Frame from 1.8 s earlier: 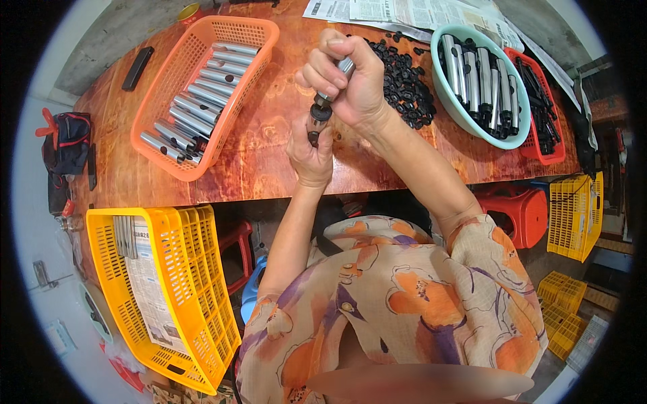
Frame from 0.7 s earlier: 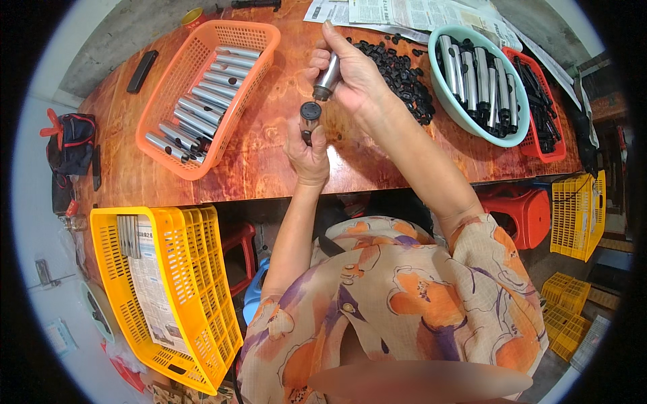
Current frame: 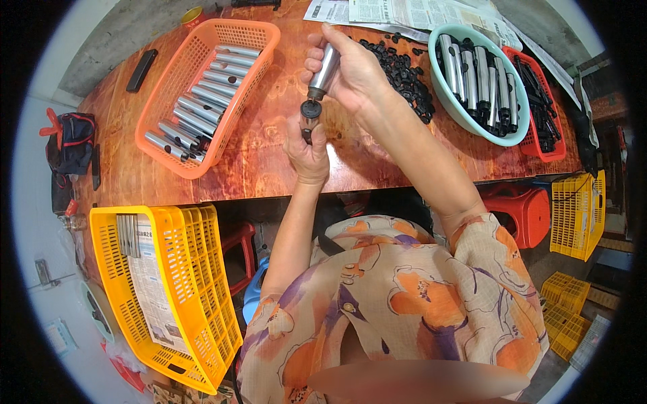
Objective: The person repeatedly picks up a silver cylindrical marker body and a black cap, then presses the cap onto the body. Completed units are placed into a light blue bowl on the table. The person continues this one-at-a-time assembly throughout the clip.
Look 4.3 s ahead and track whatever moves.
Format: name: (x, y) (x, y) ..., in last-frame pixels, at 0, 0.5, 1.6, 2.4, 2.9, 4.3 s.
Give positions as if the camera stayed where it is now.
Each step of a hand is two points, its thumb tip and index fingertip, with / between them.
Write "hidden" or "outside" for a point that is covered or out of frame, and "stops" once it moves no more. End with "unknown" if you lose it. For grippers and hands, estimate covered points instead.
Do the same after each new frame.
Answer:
silver cylindrical tool with a pointed tip: (325, 71) (326, 72) (339, 74) (322, 86) (301, 92) (395, 84)
silver tube with black ends: (308, 121) (309, 122) (313, 121) (309, 121) (306, 140) (344, 128)
left hand: (321, 122)/(311, 114) (322, 122)/(312, 115) (325, 121)/(314, 117) (323, 121)/(310, 110) (329, 136)/(320, 127) (344, 133)/(329, 139)
right hand: (327, 24)/(313, 40) (332, 26)/(314, 41) (346, 38)/(338, 45) (309, 56)/(304, 69) (255, 89)/(283, 117) (386, 24)/(389, 53)

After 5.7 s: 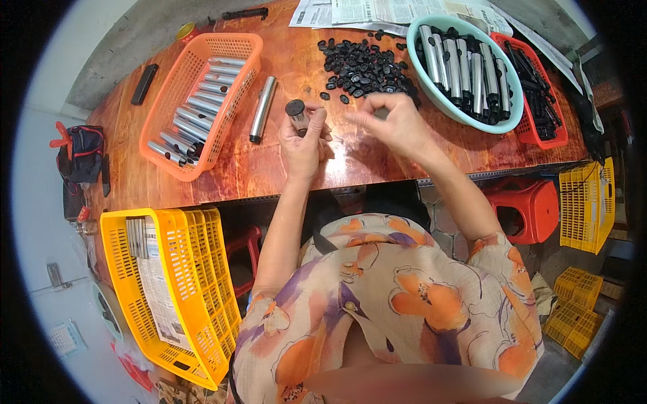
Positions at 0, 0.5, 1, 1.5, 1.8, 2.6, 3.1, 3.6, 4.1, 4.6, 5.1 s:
silver cylindrical tool with a pointed tip: (380, 113) (332, 86) (326, 86) (329, 84) (330, 84) (331, 84) (327, 84) (320, 87) (319, 73) (308, 95) (318, 99)
silver tube with black ends: (298, 118) (313, 125) (315, 124) (315, 125) (316, 124) (317, 124) (316, 124) (315, 122) (314, 128) (317, 148) (321, 145)
left hand: (323, 111)/(321, 111) (330, 116)/(321, 126) (333, 116)/(321, 125) (333, 116)/(322, 126) (333, 116)/(323, 125) (333, 118)/(322, 126) (332, 118)/(322, 126) (330, 117)/(322, 118) (334, 123)/(325, 118) (348, 148)/(341, 131) (352, 148)/(341, 136)
right hand: (350, 117)/(366, 124) (331, 24)/(342, 55) (321, 29)/(334, 55) (319, 30)/(334, 54) (321, 30)/(331, 53) (325, 30)/(334, 53) (321, 28)/(332, 54) (302, 36)/(312, 63) (281, 58)/(290, 84) (271, 119)/(308, 126) (277, 105)/(306, 122)

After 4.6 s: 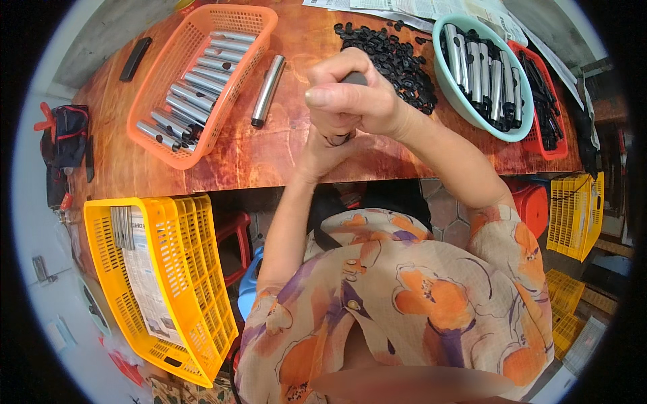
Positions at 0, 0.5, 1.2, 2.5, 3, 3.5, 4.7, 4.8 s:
silver cylindrical tool with a pointed tip: (353, 82) (362, 88) (365, 75) (530, 99) (409, 126) (389, 82) (369, 81) (374, 79)
silver tube with black ends: (337, 138) (338, 135) (322, 136) (288, 84) (284, 92) stops
silver tube with black ends: hidden hidden hidden (513, 80) (343, 123) (348, 123) stops
left hand: (364, 140)/(359, 122) (369, 141)/(358, 126) (345, 119)/(341, 124) (312, 97)/(299, 83) (345, 89)/(352, 97) (368, 118)/(354, 127) (368, 119)/(359, 123) (369, 119)/(360, 122)
right hand: (306, 104)/(347, 117) (314, 88)/(341, 111) (323, 61)/(335, 92) (517, 87)/(515, 95) (379, 125)/(385, 130) (399, 18)/(406, 49) (367, 29)/(380, 50) (372, 25)/(384, 48)

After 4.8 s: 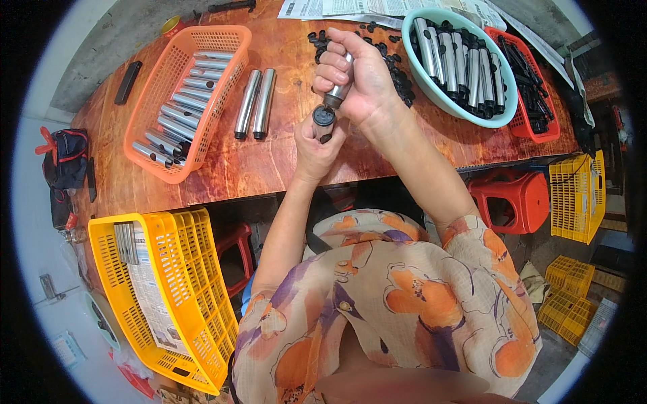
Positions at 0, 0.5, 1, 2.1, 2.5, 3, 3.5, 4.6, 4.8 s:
silver cylindrical tool with a pointed tip: (341, 83) (340, 82) (336, 86) (319, 89) (326, 93) (350, 79) (385, 109) (479, 81) (503, 87)
silver tube with black ends: (323, 123) (325, 122) (326, 122) (329, 140) (326, 142) (329, 141) (332, 127) (278, 98) (276, 104)
left hand: (345, 121)/(336, 125) (345, 120)/(336, 125) (343, 120)/(335, 124) (355, 136)/(348, 134) (350, 125)/(339, 124) (350, 135)/(338, 149) (352, 127)/(335, 124) (305, 116)/(296, 98) (353, 124)/(344, 105)
right hand: (333, 31)/(347, 51) (332, 28)/(346, 51) (326, 28)/(341, 56) (277, 97)/(313, 112) (282, 89)/(304, 111) (305, 73)/(320, 97) (362, 49)/(368, 76) (467, 93)/(481, 74) (483, 88)/(493, 75)

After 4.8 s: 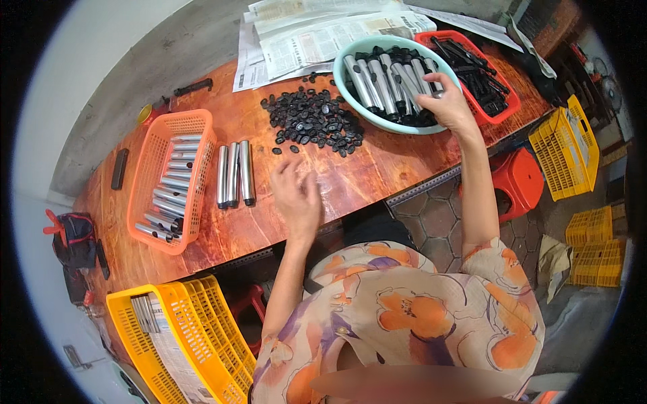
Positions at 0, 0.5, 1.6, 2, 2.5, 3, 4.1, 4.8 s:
silver cylindrical tool with a pointed tip: (437, 88) (364, 159) (299, 140) (302, 137) (304, 137) (301, 144) (297, 140) (287, 152)
silver tube with black ends: (407, 86) (285, 174) (296, 178) (296, 178) (298, 177) (298, 177) (303, 183) (302, 193)
left hand: (312, 174)/(299, 160) (289, 153)/(294, 151) (310, 168)/(297, 173) (311, 167)/(298, 171) (312, 165)/(299, 171) (312, 167)/(299, 171) (320, 173)/(303, 165) (319, 175)/(313, 180)
right hand: (417, 99)/(426, 81) (335, 165)/(339, 160) (284, 99)/(294, 113) (287, 97)/(295, 110) (290, 96)/(298, 109) (287, 101)/(294, 114) (266, 137)/(280, 149) (256, 159)/(278, 169)

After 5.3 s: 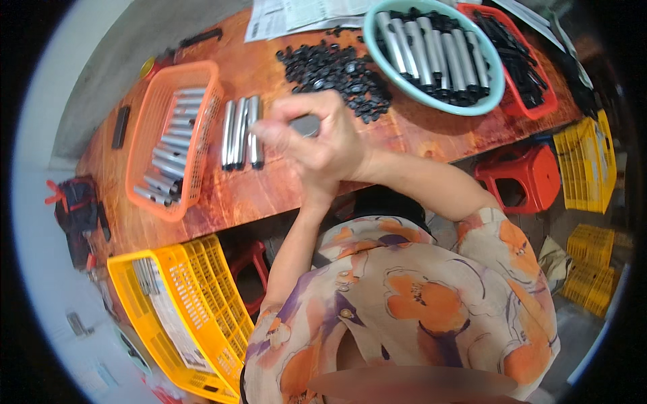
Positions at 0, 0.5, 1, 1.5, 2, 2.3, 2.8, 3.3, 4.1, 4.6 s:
silver cylindrical tool with a pointed tip: (305, 126) (311, 142) (430, 46) (426, 65) (429, 66) (366, 158) (334, 107) (325, 102) (340, 99) (347, 97)
silver tube with black ends: (300, 145) (284, 131) (270, 119) (258, 122) (258, 137) stops
silver tube with black ends: hidden hidden hidden (414, 45) (411, 38) (330, 134) (307, 139) (320, 140) (326, 140) (327, 137)
left hand: (338, 144)/(323, 132) (332, 149)/(312, 133) (285, 140)/(276, 125) (273, 133)/(263, 119) (323, 133)/(307, 114) (312, 108)/(329, 99) (326, 130)/(315, 135) (337, 132)/(321, 137) (338, 136)/(329, 135) (339, 134)/(330, 132)
right hand: (260, 135)/(276, 147) (268, 156)/(287, 167) (405, 44)/(426, 49) (407, 76)/(428, 57) (414, 75)/(430, 72) (350, 170)/(360, 149) (329, 36)/(341, 76) (318, 39)/(328, 69) (326, 51)/(345, 70) (333, 51)/(348, 68)

